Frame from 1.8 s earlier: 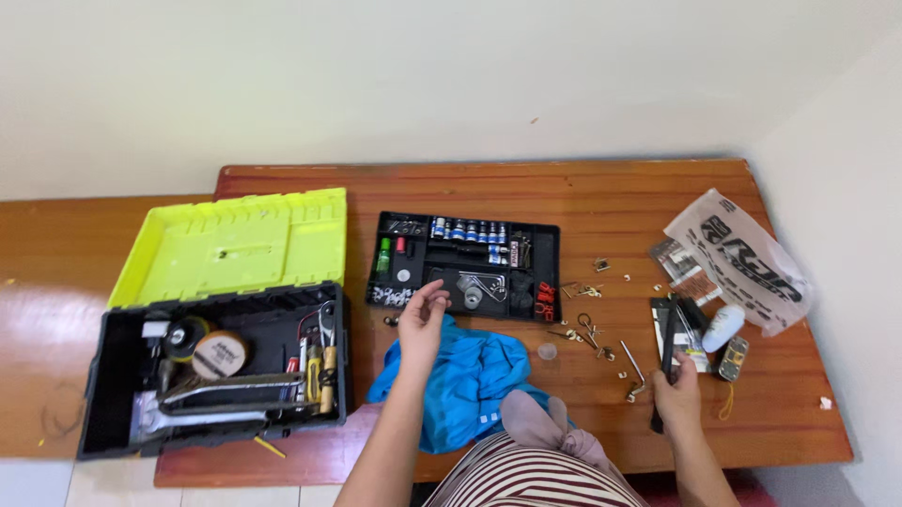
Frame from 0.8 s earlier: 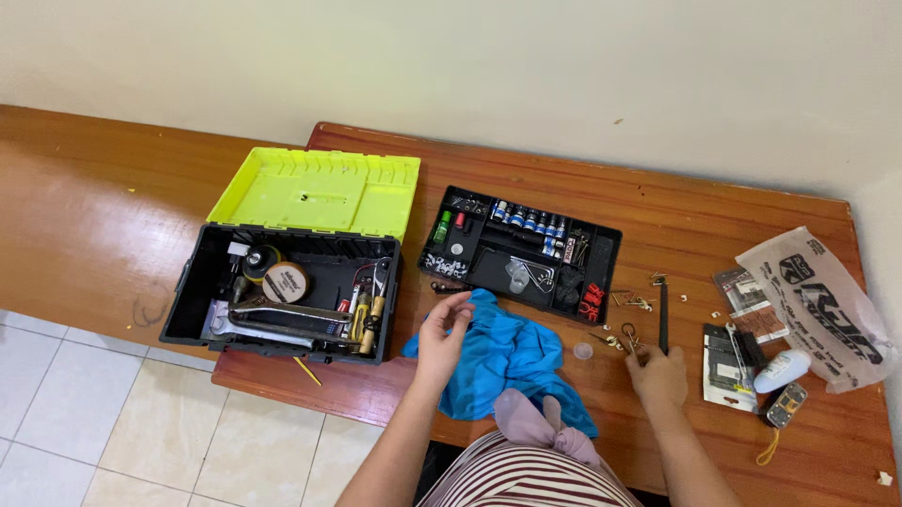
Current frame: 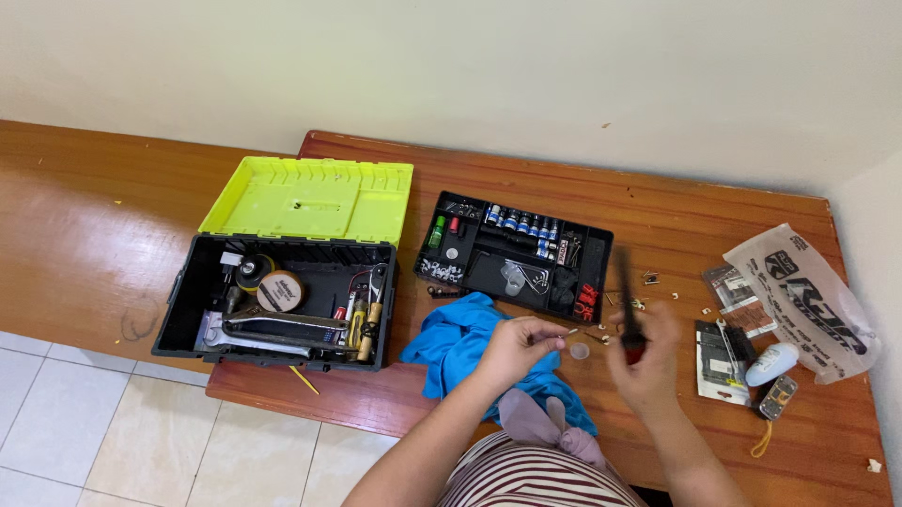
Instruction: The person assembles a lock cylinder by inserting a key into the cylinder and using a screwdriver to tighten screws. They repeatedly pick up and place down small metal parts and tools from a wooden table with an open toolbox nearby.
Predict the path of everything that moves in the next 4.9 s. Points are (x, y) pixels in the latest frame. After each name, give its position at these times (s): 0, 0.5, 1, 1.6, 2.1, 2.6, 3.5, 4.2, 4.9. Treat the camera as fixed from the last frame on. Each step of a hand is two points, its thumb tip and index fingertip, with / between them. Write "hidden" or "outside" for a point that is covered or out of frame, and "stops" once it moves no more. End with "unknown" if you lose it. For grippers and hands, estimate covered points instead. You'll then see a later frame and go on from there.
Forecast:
black brush with red collar: (627, 304) (683, 345) (686, 345) (679, 348) (659, 353) (701, 352) (691, 353) (777, 417) (817, 502)
small silver screw: (569, 332) (563, 331) (568, 317) (558, 307) (561, 313) (565, 313) (570, 325) (558, 269) hidden
left hand: (564, 345)/(565, 333) (557, 335)/(561, 328) (555, 324)/(559, 316) (549, 308)/(557, 301) (556, 310)/(564, 312) (558, 321)/(558, 313) (564, 329)/(569, 320) (558, 271)/(556, 260) (558, 255)/(560, 252)
right hand: (613, 340)/(641, 307) (634, 337)/(647, 330) (634, 326)/(654, 324) (620, 334)/(640, 330) (609, 332)/(633, 330) (647, 327)/(668, 325) (637, 338)/(653, 336) (725, 385)/(741, 393) (765, 458)/(786, 466)

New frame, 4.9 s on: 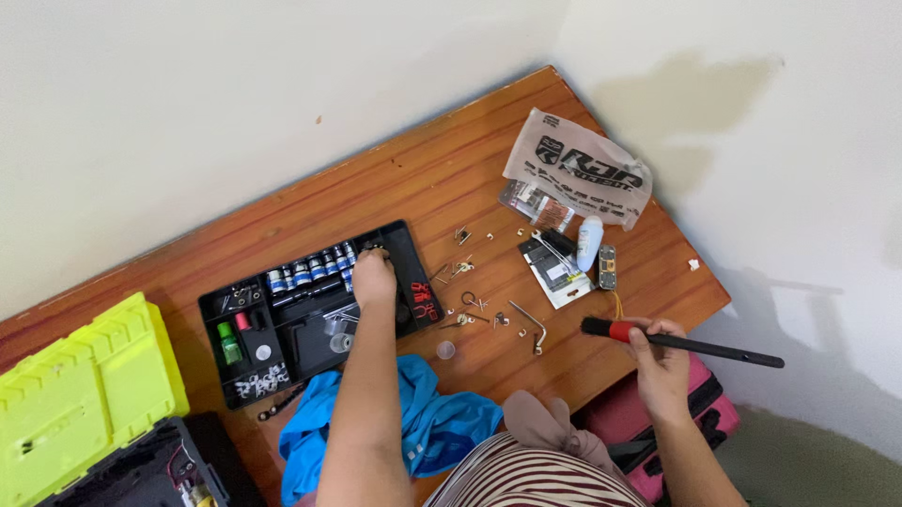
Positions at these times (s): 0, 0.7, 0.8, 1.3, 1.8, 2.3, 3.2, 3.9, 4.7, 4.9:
black brush with red collar: (682, 344) (702, 368) (702, 369) (658, 323) (531, 304) (493, 298) (469, 271) (480, 275) (493, 283) (486, 298)
thin metal pin: hidden hidden hidden (478, 288) (418, 333) (384, 335) (370, 300) (361, 303) (376, 314) (376, 312)
left hand: (383, 256)/(384, 252) (448, 276)/(448, 273) (449, 276)/(448, 272) (486, 303)/(480, 286) (418, 340)/(417, 327) (384, 342)/(385, 329) (370, 304)/(374, 295) (362, 311)/(364, 302) (362, 315)/(365, 307) (370, 313)/(374, 311)
right hand: (635, 333)/(650, 328) (657, 352)/(670, 348) (658, 355)/(668, 350) (609, 327)/(625, 312) (479, 330)/(489, 307) (448, 328)/(455, 304) (417, 302)/(427, 280) (419, 293)/(432, 274) (431, 303)/(442, 283) (432, 323)/(443, 298)

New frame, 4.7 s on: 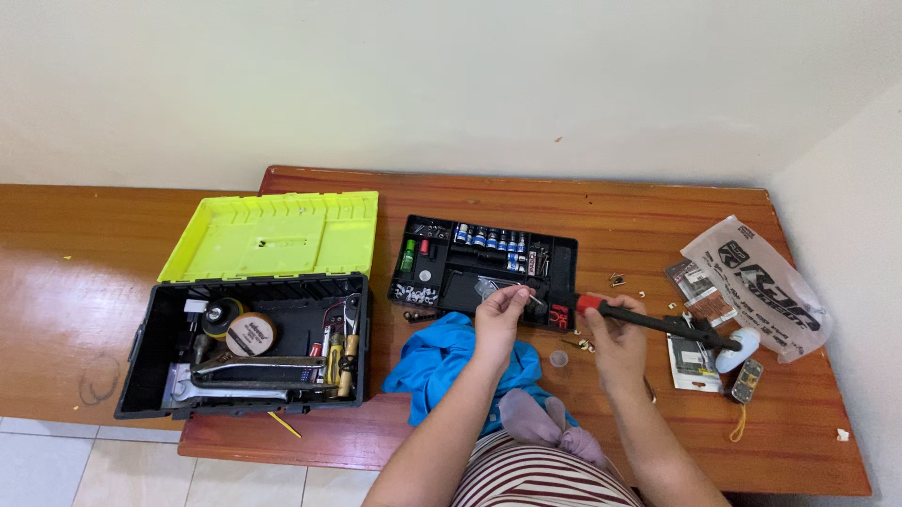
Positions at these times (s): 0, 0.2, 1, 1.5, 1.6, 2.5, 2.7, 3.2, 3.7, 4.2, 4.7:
black brush with red collar: (654, 323) (647, 327) (641, 340) (641, 335) (649, 334) (757, 394) (790, 413) (823, 421) (855, 441) (872, 450) (788, 399)
thin metal pin: (534, 299) (537, 297) (537, 302) (540, 304) (533, 307) (530, 272) (534, 271) hidden hidden hidden hidden
left hand: (525, 293)/(528, 289) (533, 294)/(535, 295) (534, 297)/(533, 299) (530, 300)/(533, 300) (521, 297)/(524, 298) (532, 282)/(529, 273) (535, 281)/(532, 274) (566, 281)/(565, 274) (592, 300)/(594, 289) (615, 315)/(608, 308) (601, 323)/(600, 316)
right hand: (590, 311)/(608, 301) (588, 323)/(608, 309) (580, 330)/(603, 317) (582, 332)/(601, 319) (595, 329)/(615, 317) (691, 372)/(718, 367) (721, 387)/(750, 384) (754, 393)/(782, 388) (780, 411)/(810, 409) (812, 421)/(833, 417) (739, 371)/(750, 367)

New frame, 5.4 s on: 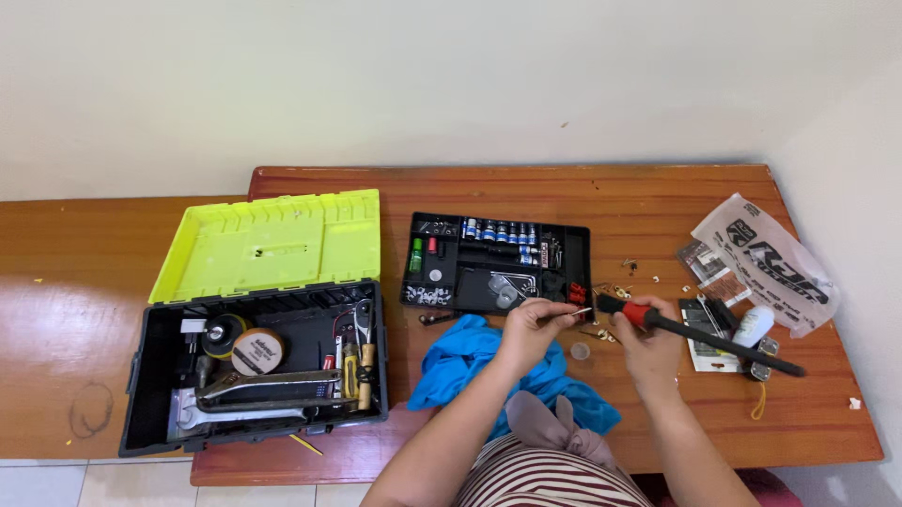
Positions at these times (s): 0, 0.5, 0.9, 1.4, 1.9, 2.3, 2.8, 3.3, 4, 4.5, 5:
black brush with red collar: (698, 335) (674, 341) (677, 322) (666, 339) (656, 338) (724, 374) (730, 375) (718, 340) (592, 242) (485, 226) (487, 225)
long silver bolt: (575, 313) (551, 304) (551, 288) (556, 291) (551, 292) (545, 275) (534, 264) (536, 267) (540, 271) (476, 265) hidden
left hand: (570, 320)/(572, 309) (546, 309)/(549, 302) (546, 286)/(550, 285) (554, 286)/(553, 296) (550, 286)/(548, 299) (555, 276)/(546, 272) (534, 269)/(534, 267) (539, 267)/(539, 268) (537, 273)/(533, 268) (467, 269)/(464, 263) (418, 243)/(417, 239)
right hand: (615, 315)/(637, 299) (592, 319)/(612, 303) (597, 305)/(615, 291) (586, 318)/(605, 303) (583, 321)/(602, 306) (647, 348)/(668, 339) (649, 346)/(672, 335) (649, 349)/(674, 338) (578, 284)/(578, 264) (486, 272)/(487, 261) (491, 269)/(485, 248)

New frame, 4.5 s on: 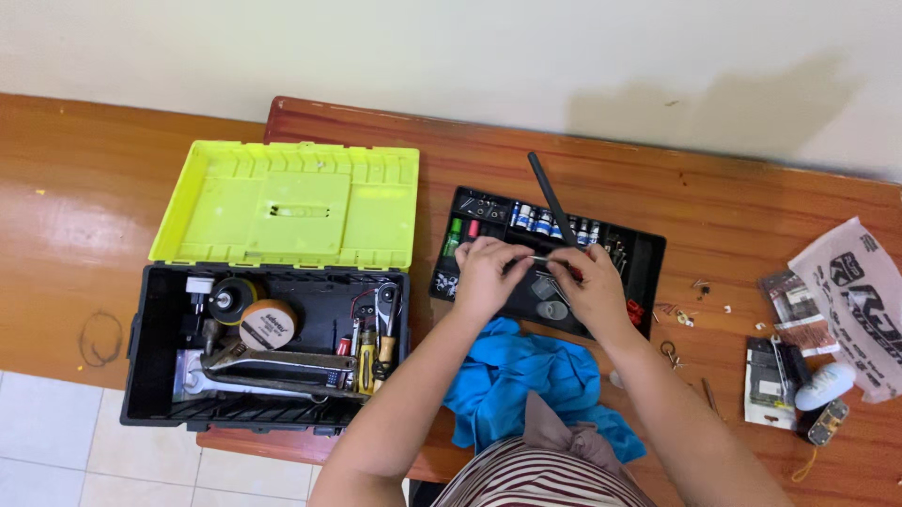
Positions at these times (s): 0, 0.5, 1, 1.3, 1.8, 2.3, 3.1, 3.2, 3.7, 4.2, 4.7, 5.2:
black brush with red collar: (558, 214) (560, 212) (584, 214) (629, 233) (771, 339) (836, 435) outside outside outside (847, 420) (844, 421) (874, 433)
slim metal bolt: hidden hidden hidden hidden hidden hidden (744, 389) (751, 387) (708, 373) (653, 330) (655, 329) (660, 357)
left hand: (529, 262)/(526, 254) (467, 213)/(467, 209) (478, 215)/(472, 201) (497, 227)/(492, 212) (599, 274)/(603, 259) (667, 328)/(669, 322) (730, 383)/(746, 373) (746, 398)/(748, 384) (705, 377)/(707, 354) (645, 332)/(641, 320) (643, 330)/(643, 324) (646, 347)/(645, 328)
right hand: (550, 268)/(553, 256) (556, 265)/(553, 240) (580, 271)/(579, 242) (614, 285)/(619, 256) (729, 372)/(744, 352) (786, 455)/(805, 440) outside/(886, 446) outside/(884, 438) (782, 415)/(830, 412) (737, 376)/(771, 364) (746, 376)/(780, 365) (771, 381)/(806, 373)

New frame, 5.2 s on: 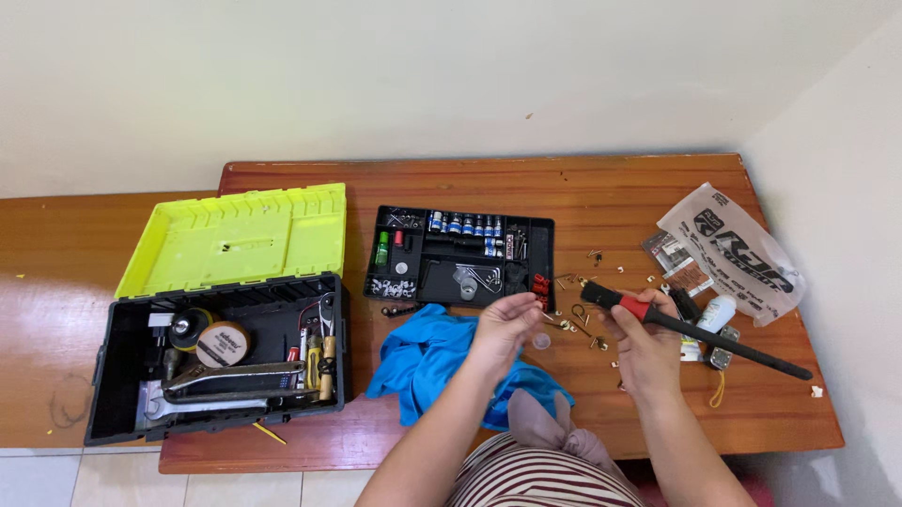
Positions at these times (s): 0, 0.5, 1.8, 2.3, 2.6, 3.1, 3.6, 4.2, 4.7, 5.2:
black brush with red collar: (695, 332) (636, 341) (620, 320) (636, 314) (646, 321) (680, 326) (721, 367) (744, 376) (771, 390) (753, 391)
slim metal bolt: (547, 317) (515, 320) (486, 288) (395, 232) (399, 227) hidden hidden hidden hidden hidden
left hand: (533, 310)/(532, 296) (524, 323)/(523, 310) (488, 290)/(485, 281) (398, 232)/(393, 227) (400, 230)/(396, 225) (425, 228)/(416, 210) (529, 290)/(532, 267) (534, 347)/(536, 342) (560, 322)/(561, 317) (574, 344)/(574, 344)
right hand: (619, 311)/(641, 298) (564, 330)/(581, 313) (579, 318)/(585, 308) (601, 337)/(616, 334) (624, 351)/(642, 348) (642, 344)/(670, 344) (688, 372)/(692, 366) (698, 370)/(706, 363) (721, 379)/(731, 373) (708, 379)/(717, 372)

